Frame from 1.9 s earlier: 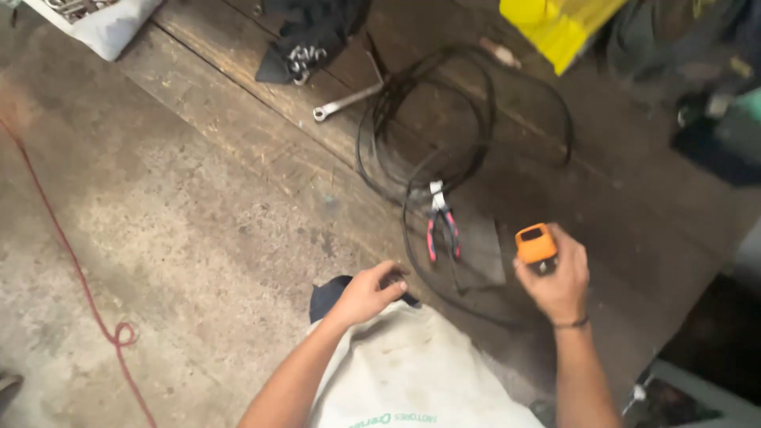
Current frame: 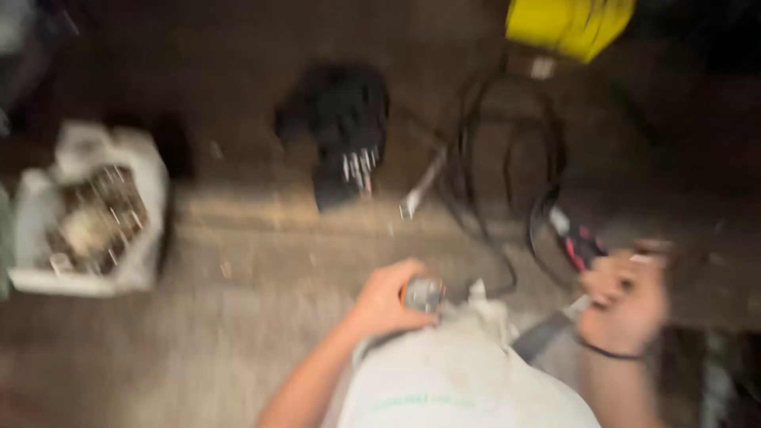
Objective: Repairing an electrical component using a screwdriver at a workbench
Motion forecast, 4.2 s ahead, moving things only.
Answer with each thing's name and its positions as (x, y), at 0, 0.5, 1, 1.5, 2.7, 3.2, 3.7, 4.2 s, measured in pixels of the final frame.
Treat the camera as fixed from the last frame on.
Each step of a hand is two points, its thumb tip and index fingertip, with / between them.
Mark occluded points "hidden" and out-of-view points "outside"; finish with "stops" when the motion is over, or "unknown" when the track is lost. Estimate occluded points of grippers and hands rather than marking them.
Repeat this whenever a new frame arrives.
orange plug with black cable: (422, 295) (478, 349) (482, 346) (482, 346) (485, 354) (482, 356) (479, 358) (483, 351)
grey-handled screwdriver with bare steel shaft: (549, 328) (593, 374) (614, 382) (618, 387) (622, 388) (607, 389) (597, 385) (656, 343)
left hand: (430, 328)/(429, 294) (496, 380)/(490, 324) (495, 371)/(493, 327) (496, 370)/(493, 324) (496, 374)/(482, 331) (492, 374)/(479, 331) (490, 378)/(480, 333) (490, 371)/(498, 330)
right hand: (602, 277)/(627, 279) (617, 415)/(615, 371) outside/(659, 386) outside/(660, 393) outside/(633, 381) (657, 424)/(611, 389) outside/(610, 405) (687, 361)/(678, 328)

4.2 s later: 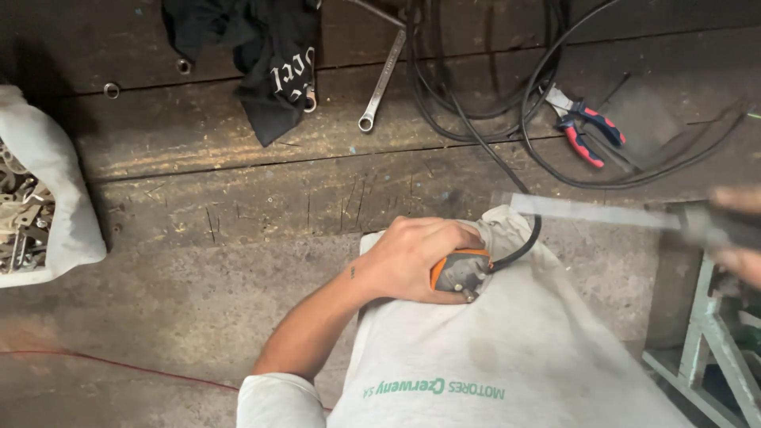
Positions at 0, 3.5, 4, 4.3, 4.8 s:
orange plug with black cable: (460, 271) hidden hidden hidden (495, 288)
grey-handled screwdriver with bare steel shaft: (672, 221) hidden hidden hidden (529, 38)

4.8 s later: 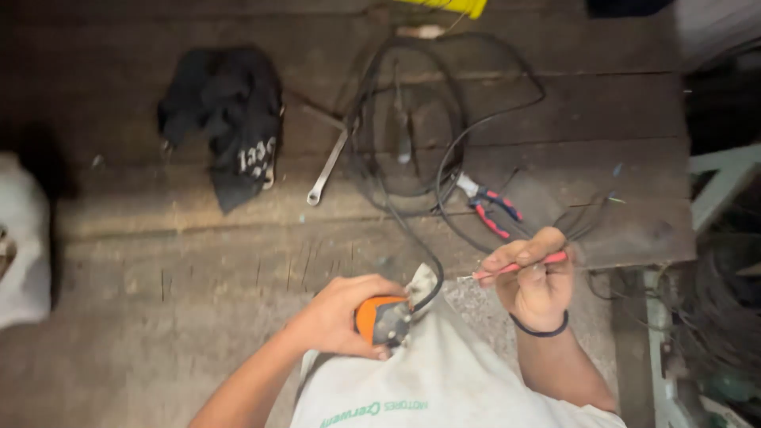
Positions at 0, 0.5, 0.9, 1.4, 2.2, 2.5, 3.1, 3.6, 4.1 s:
orange plug with black cable: (384, 321) (410, 354) (409, 338) (387, 313) (396, 317) (397, 316) (403, 324) (397, 326) (391, 330)
dark-handled screwdriver with red shaft: (533, 262) (511, 313) (578, 344) (496, 328) (504, 330) (500, 324) (509, 329) (505, 332) (499, 336)
left hand: (392, 356)/(403, 299) (424, 375)/(418, 323) (419, 358)/(425, 304) (396, 346)/(411, 298) (410, 345)/(410, 299) (409, 343)/(410, 300) (412, 349)/(403, 306) (406, 351)/(403, 308) (399, 358)/(392, 312)
right hand: (532, 270)/(523, 260) (493, 326)/(507, 327) (600, 334)/(570, 356) (511, 353)/(518, 325) (536, 339)/(529, 325) (534, 326)/(524, 317) (546, 353)/(525, 317) (522, 348)/(547, 335) (524, 355)/(506, 336)

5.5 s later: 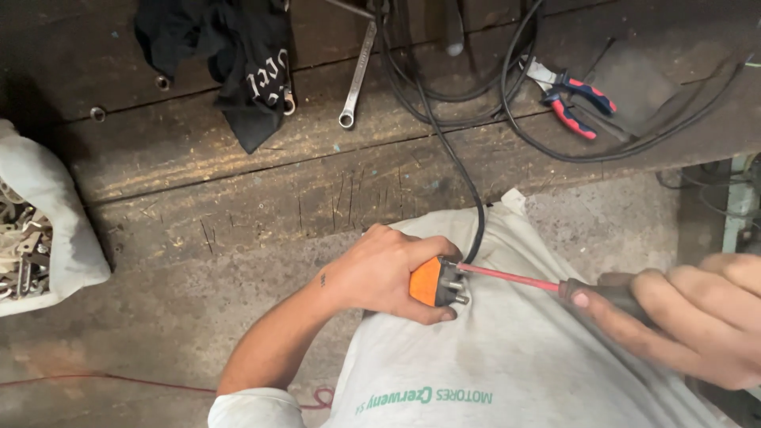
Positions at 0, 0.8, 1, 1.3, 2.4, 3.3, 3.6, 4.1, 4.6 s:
orange plug with black cable: (434, 282) (432, 284) (428, 286) (430, 284) (425, 284) (421, 282) (421, 282) (406, 279) (364, 292)
dark-handled screwdriver with red shaft: (571, 290) (575, 273) (562, 288) (569, 270) (556, 278) (547, 278) (534, 271) (619, 232) (378, 247)
left hand: (448, 314)/(449, 259) (446, 317)/(448, 260) (439, 316)/(442, 260) (442, 315)/(444, 261) (437, 317)/(440, 262) (423, 292)/(441, 243) (412, 276)/(443, 256) (392, 265)/(407, 259) (352, 292)/(350, 289)
right hand: (608, 274)/(579, 290) (625, 272)/(578, 253) (637, 302)/(573, 283) (621, 270)/(575, 258) (587, 310)/(568, 310) (640, 312)/(631, 269) (625, 304)/(583, 272) (722, 237)/(678, 170) (367, 282)/(347, 260)

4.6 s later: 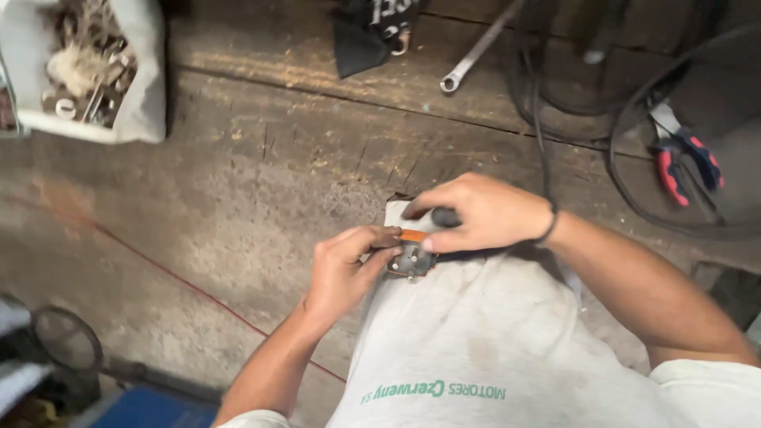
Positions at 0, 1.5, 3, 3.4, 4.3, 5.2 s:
orange plug with black cable: (411, 253) (506, 227) (566, 256) (568, 257) (565, 267) (553, 267)
dark-handled screwdriver with red shaft: (445, 218) (674, 349) (693, 321) (699, 320) (698, 344) (673, 334)
left hand: (398, 249)/(398, 245) (518, 260)/(522, 203) (577, 287)/(583, 230) (580, 288)/(587, 233) (576, 295)/(563, 245) (564, 294)/(551, 245)
right hand: (422, 245)/(407, 217) (704, 384)/(751, 326) (720, 353)/(715, 319) (724, 356)/(720, 320) (749, 387)/(711, 352) (699, 370)/(679, 327)

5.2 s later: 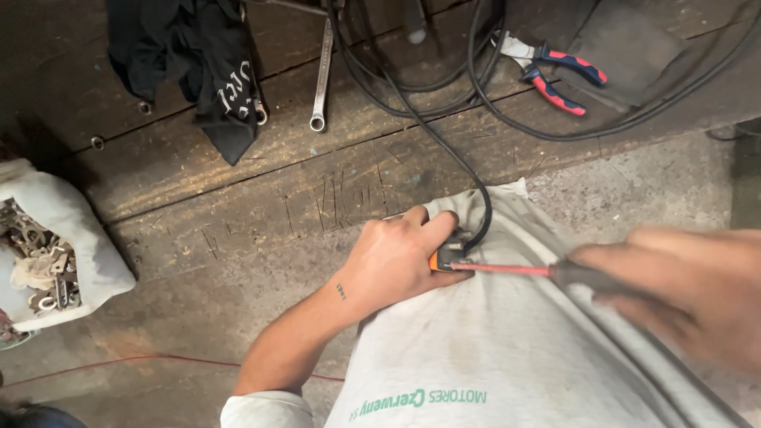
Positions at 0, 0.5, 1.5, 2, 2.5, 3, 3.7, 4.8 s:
orange plug with black cable: (447, 254) (441, 254) (437, 253) (438, 252) (438, 249) (432, 246) (403, 249) (357, 229)
dark-handled screwdriver with red shaft: (564, 273) (554, 278) (548, 269) (544, 265) (544, 251) (528, 243) (653, 162) (415, 224)
left hand: (469, 275)/(437, 236) (465, 276)/(433, 234) (461, 278)/(427, 236) (461, 276)/(425, 234) (462, 274)/(427, 232) (455, 271)/(423, 225) (401, 271)/(409, 221) (341, 238)/(334, 240)
right hand: (598, 299)/(566, 265) (593, 308)/(559, 268) (633, 304)/(592, 246) (639, 284)/(604, 278) (631, 317)/(606, 198) (596, 269)/(561, 215) (691, 118)/(715, 116) (402, 239)/(400, 231)

